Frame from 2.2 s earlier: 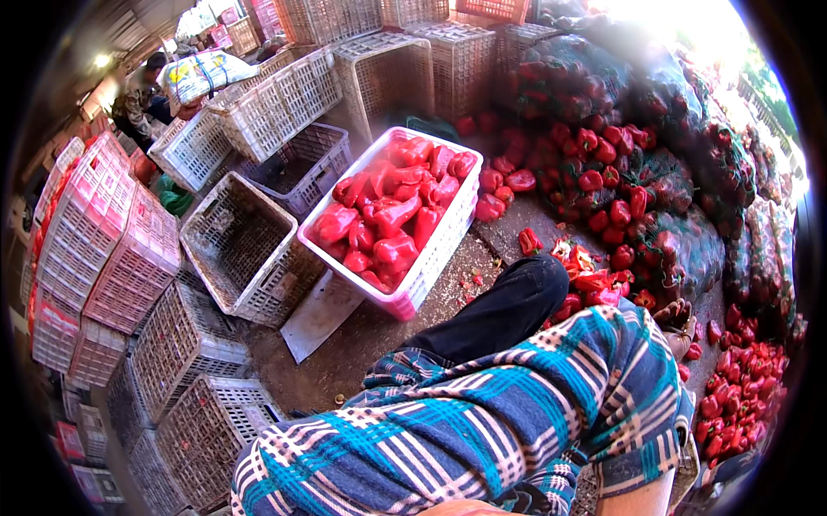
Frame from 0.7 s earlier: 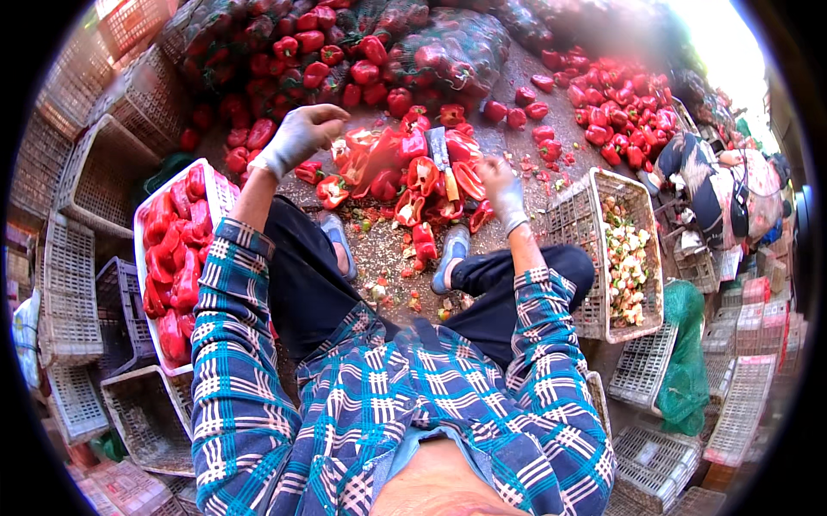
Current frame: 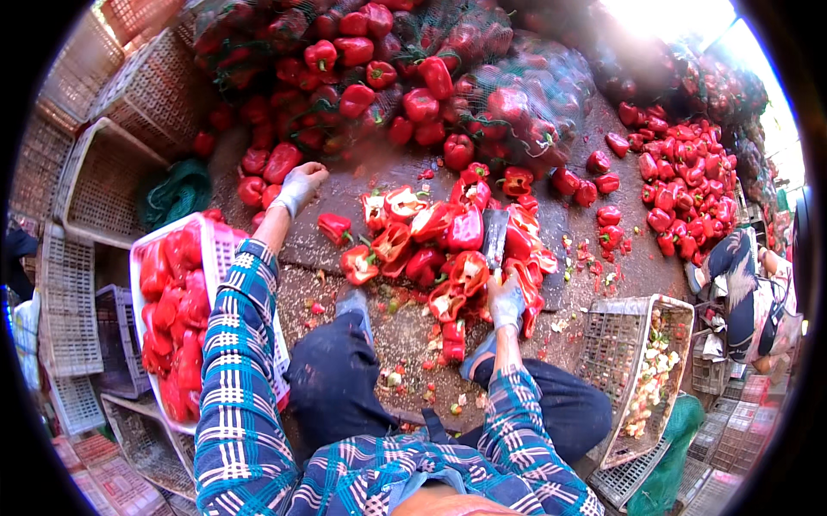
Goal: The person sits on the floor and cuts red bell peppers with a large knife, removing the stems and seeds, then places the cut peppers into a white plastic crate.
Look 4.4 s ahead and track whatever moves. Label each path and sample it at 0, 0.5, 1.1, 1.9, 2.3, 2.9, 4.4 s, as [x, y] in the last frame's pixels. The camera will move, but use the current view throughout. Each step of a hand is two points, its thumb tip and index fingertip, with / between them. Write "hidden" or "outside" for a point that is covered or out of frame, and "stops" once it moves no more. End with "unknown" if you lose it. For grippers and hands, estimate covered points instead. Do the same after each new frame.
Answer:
cleaver with orange handle: [494, 240] [494, 246] [486, 246] [450, 181] [420, 202] [448, 203] [403, 228]
red bell pepper: [402, 130] [402, 130] [421, 120] [418, 196] [402, 221] hidden hidden
red bell pepper: hidden hidden [410, 159] [410, 159] [410, 159] [397, 166] [397, 215]
left hand: [325, 168]/[324, 167] [430, 123]/[425, 100] [429, 121]/[423, 90] [406, 173]/[403, 171] [407, 210]/[395, 187] [411, 153]/[394, 140] [391, 213]/[395, 214]
right hand: [493, 278]/[510, 270] [488, 284]/[493, 279] [479, 277]/[480, 279] [451, 228]/[461, 211] [434, 236]/[438, 232] [446, 238]/[447, 234] [420, 268]/[426, 255]

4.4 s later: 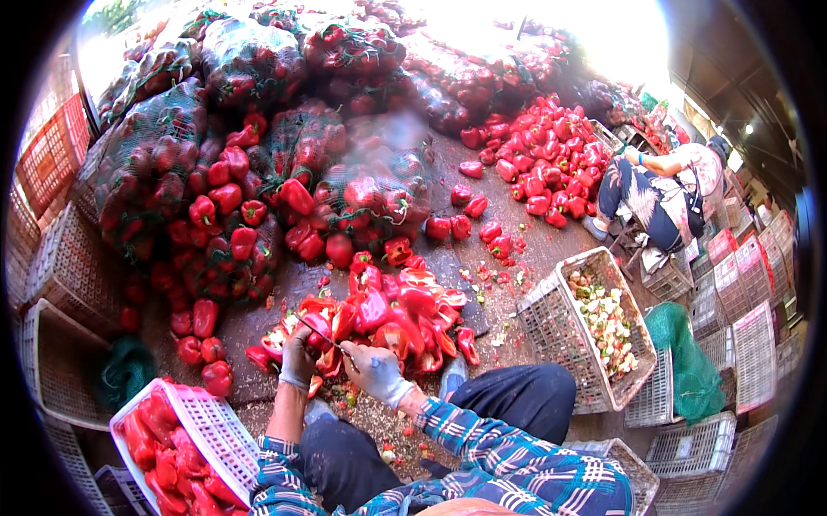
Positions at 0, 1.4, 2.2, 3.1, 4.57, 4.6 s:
cleaver with orange handle: [318, 332] [368, 288] [365, 290] [369, 260] [329, 335] [330, 336]
broken red bell pepper: [298, 235] [301, 232] [304, 244] [313, 264] outside outside
left hand: [305, 326]/[309, 325] [301, 245]/[293, 236] [295, 234]/[295, 235] [304, 280]/[306, 273] outside outside
right hand: [346, 356]/[344, 343] [364, 315]/[365, 317] [364, 314]/[363, 316] [360, 296]/[361, 283] [339, 357]/[340, 360] [340, 358]/[340, 361]

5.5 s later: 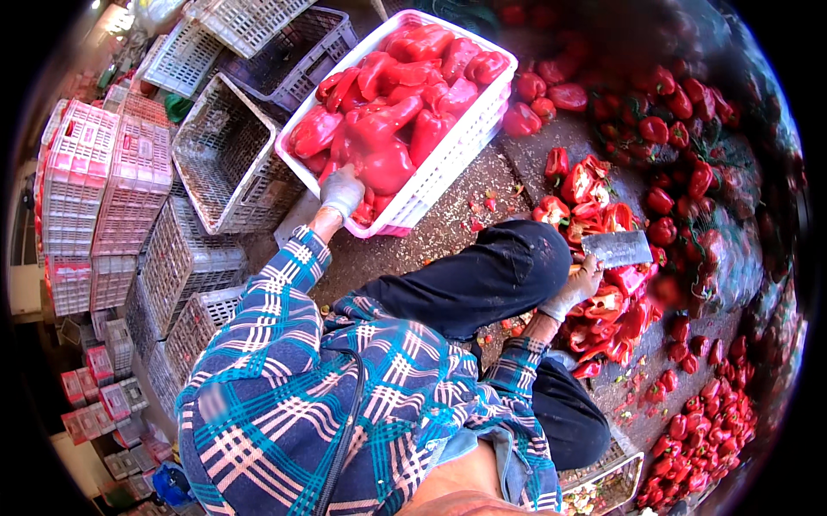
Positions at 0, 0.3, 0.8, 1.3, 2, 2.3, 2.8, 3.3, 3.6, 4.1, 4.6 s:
cleaver with orange handle: [615, 250] [629, 274] [625, 287] [637, 306] [645, 291] [657, 276] [640, 263] [649, 292] [648, 289] [644, 286] [683, 274]
red bell pepper: [665, 205] [665, 205] [665, 205] [665, 205] [654, 192] [647, 218] [631, 257] [631, 233] stops
left hand: [359, 180]/[356, 174] [359, 159]/[362, 156] [359, 172]/[357, 160] [636, 203]/[640, 192] [654, 206]/[657, 193] [659, 212]/[654, 218] [644, 257]/[644, 249] [680, 258]/[677, 232] [675, 251]/[671, 225] [659, 244]/[662, 230] [661, 247]/[676, 232]
right hand: [595, 258]/[591, 256] [606, 275]/[602, 272] [602, 286]/[600, 282] [616, 301]/[615, 297] [627, 296]/[626, 294] [632, 282]/[640, 285] [615, 270]/[615, 269] [633, 290]/[631, 288] [632, 289]/[630, 285] [627, 286]/[625, 284] [658, 280]/[666, 281]

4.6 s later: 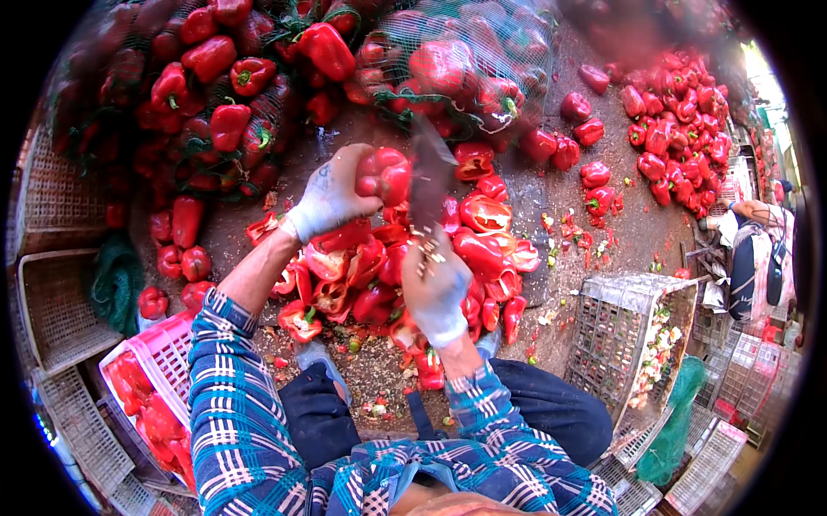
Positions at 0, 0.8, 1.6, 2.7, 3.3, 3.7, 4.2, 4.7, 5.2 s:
cleaver with orange handle: [430, 178] [393, 216] [382, 233] [390, 231] [394, 234] [392, 233] [389, 231] [384, 230] [395, 236]
red bell pepper: [385, 175] [383, 233] [346, 227] hidden hidden hidden hidden hidden hidden
large red bell pepper: [327, 52] [327, 52] [327, 52] [321, 55] [333, 62] [338, 59] [326, 63] [297, 93] [322, 84]
left hand: [374, 198]/[366, 150] [386, 258]/[380, 214] [363, 245]/[341, 201] [317, 47]/[307, 50] [328, 43]/[331, 48] [341, 36]/[331, 35] [309, 86]/[312, 82] [315, 100]/[284, 95] [343, 78]/[299, 83]
right hand: [412, 247]/[423, 223] [404, 256]/[405, 261] [394, 263]/[396, 265] [395, 272]/[397, 267] [394, 274]/[397, 264] [391, 274]/[396, 265] [390, 273]/[397, 260] [391, 272]/[395, 261] [395, 281]/[399, 266]

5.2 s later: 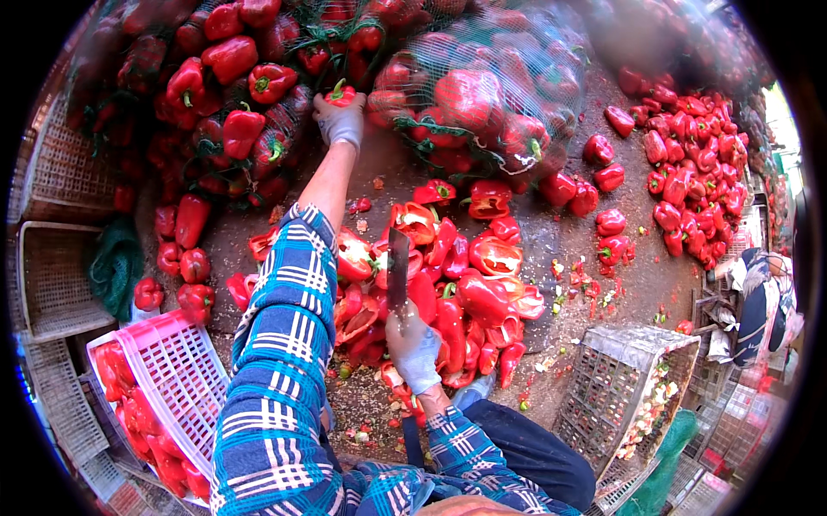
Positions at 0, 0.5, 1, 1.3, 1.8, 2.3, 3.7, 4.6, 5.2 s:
cleaver with orange handle: [398, 270] [398, 269] [389, 422] [389, 464] [379, 435] [322, 389] [377, 364] [301, 359] [334, 326]
large red bell pepper: [341, 101] [343, 214] [320, 391] [344, 466] [342, 499] [339, 462] hidden hidden hidden
red bell pepper: [195, 302] [195, 302] [195, 302] [195, 302] [195, 302] [195, 302] [200, 289] [239, 330] [309, 362]
left hand: [364, 96]/[319, 96] [347, 199]/[326, 167] [278, 315]/[321, 295] [298, 399]/[352, 373] [322, 459]/[352, 430] [325, 437]/[351, 426] [211, 293]/[187, 274] [225, 321]/[234, 306] [303, 368]/[296, 323]
right hand: [392, 316]/[399, 301] [395, 314]/[400, 303] [386, 447]/[397, 443] [390, 467]/[399, 471] [387, 445]/[385, 446] [388, 421]/[381, 411] [372, 402]/[372, 394] [319, 403]/[321, 384] [340, 373]/[346, 363]

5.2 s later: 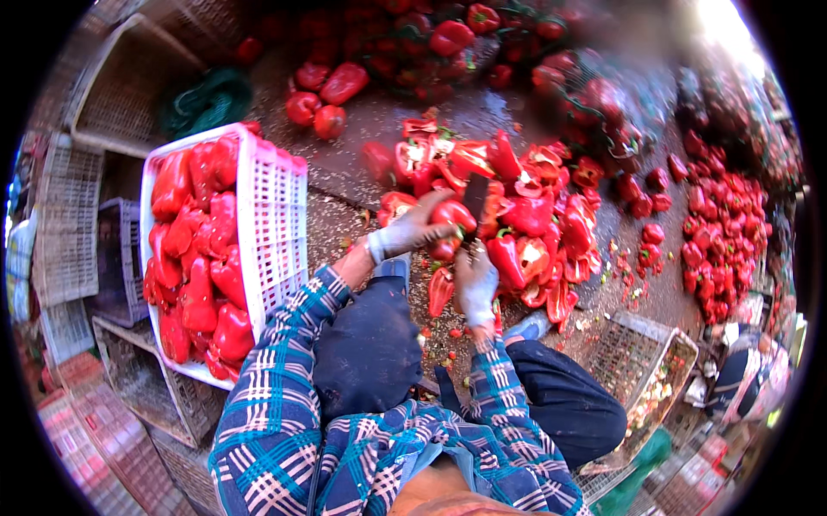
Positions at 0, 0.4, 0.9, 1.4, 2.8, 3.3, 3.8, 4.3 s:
cleaver with orange handle: [474, 206] [484, 226] [459, 211] [450, 192] [465, 188] [450, 197] [516, 196] [528, 210]
small red bell pepper: [329, 121] [327, 118] [365, 133] [431, 198] hidden hidden hidden hidden
long red bell pepper: [344, 84] [344, 84] [344, 84] [344, 84] [395, 123] [439, 189] [472, 223] [465, 233]
left hand: [450, 224]/[446, 190] [348, 119]/[326, 115] [355, 122]/[362, 130] [431, 185]/[427, 177] [378, 102]/[392, 103] [432, 174]/[434, 163] [460, 238]/[467, 186] [305, 100]/[278, 104]
right hand: [462, 249]/[466, 245] [469, 265]/[471, 261] [448, 253]/[453, 242] [445, 232]/[450, 221] [460, 226]/[465, 212] [446, 239]/[457, 227] [499, 229]/[494, 232] [508, 240]/[508, 241]

